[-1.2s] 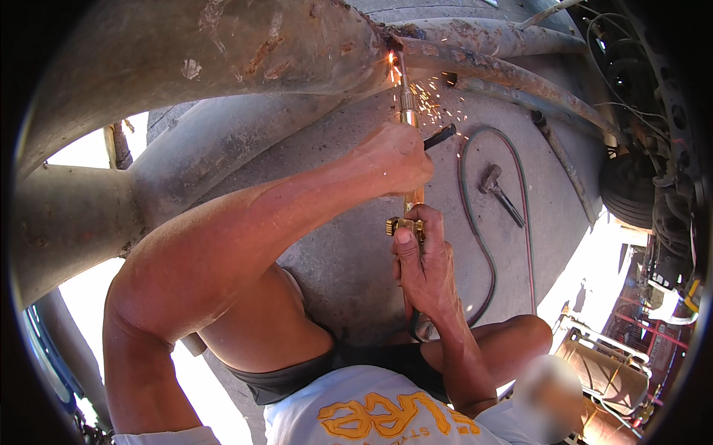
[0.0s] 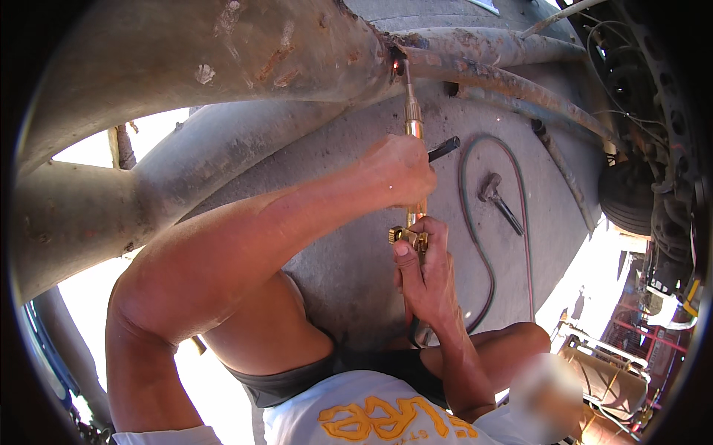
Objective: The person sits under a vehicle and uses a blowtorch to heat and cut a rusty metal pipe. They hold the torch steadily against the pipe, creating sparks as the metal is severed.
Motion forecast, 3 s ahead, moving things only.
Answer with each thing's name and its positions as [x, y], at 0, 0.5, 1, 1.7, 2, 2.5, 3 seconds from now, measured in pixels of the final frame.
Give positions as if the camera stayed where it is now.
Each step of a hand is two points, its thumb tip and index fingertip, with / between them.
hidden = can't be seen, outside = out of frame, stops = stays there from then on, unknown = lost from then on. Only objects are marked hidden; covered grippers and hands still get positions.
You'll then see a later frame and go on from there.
left hand: [424, 181]/[401, 180] [425, 182]/[399, 179] [397, 195]/[400, 185] [405, 193]/[401, 185] [426, 182]/[399, 180] stops

